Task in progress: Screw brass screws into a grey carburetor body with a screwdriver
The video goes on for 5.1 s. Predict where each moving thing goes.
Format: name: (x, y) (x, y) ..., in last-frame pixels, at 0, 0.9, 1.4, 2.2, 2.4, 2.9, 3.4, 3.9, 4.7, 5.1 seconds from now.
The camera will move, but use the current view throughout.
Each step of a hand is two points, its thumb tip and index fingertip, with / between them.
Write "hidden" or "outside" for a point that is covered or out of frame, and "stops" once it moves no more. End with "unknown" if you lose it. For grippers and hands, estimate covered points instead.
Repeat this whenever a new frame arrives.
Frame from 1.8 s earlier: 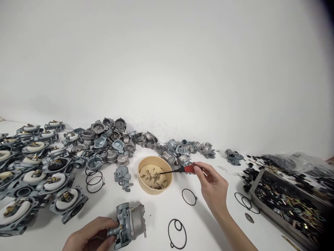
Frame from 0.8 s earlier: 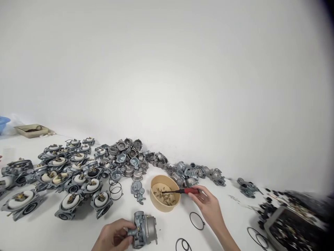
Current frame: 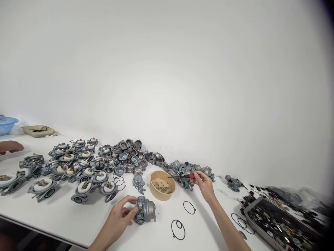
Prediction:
red-handled screwdriver: (188, 176) (171, 193) (169, 194) (168, 199) (168, 196) stops
grey carburetor body: (145, 210) (142, 218) (142, 220) (142, 217) stops
left hand: (138, 206)/(138, 202) (139, 226)/(141, 205) (137, 230)/(141, 205) (139, 225)/(143, 202) stops
right hand: (193, 172)/(193, 174) (177, 187)/(177, 192) (175, 189)/(175, 192) (176, 189)/(172, 196) (175, 193)/(173, 193) stops

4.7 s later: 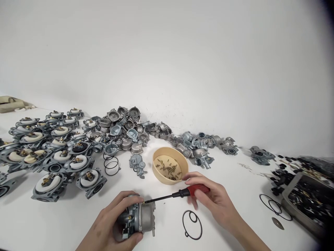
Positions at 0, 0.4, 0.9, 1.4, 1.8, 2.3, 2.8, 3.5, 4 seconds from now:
right hand: (195, 189)/(186, 187) (195, 188)/(187, 186) (197, 187)/(187, 182) (197, 188)/(186, 182) (197, 188)/(189, 183) (196, 190)/(190, 181) (196, 190)/(189, 182) (195, 186)/(187, 184) (193, 187)/(185, 184)

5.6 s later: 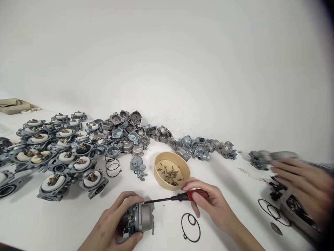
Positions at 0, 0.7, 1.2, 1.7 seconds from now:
right hand: (192, 191)/(184, 193) (192, 195)/(183, 189) (188, 193)/(183, 194) (187, 196)/(184, 196)

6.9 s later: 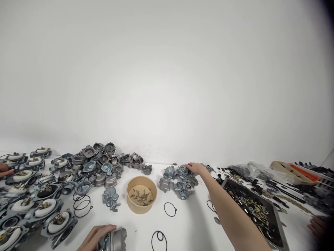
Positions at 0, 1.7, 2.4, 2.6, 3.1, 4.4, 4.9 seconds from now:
red-handled screwdriver: hidden (173, 186) (151, 203) (151, 212) stops
right hand: (188, 168)/(189, 165) (177, 162)/(176, 174) (158, 201)/(157, 201) (160, 207)/(157, 207) (161, 210)/(157, 210) (159, 211)/(156, 210) (157, 209)/(154, 208)

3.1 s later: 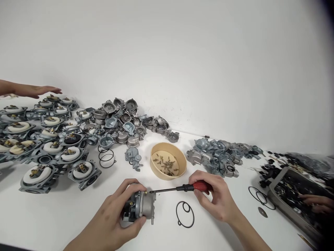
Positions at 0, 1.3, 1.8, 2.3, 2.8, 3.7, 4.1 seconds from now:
left hand: (136, 212)/(143, 191) (133, 219)/(144, 192) (133, 219)/(144, 192) (132, 220)/(144, 192) (132, 220)/(143, 191) stops
right hand: (196, 189)/(192, 188) (193, 189)/(189, 188) (192, 187)/(189, 185) (196, 182)/(191, 182) (194, 181)/(188, 179) (192, 181)/(186, 177) (195, 177)/(187, 177)

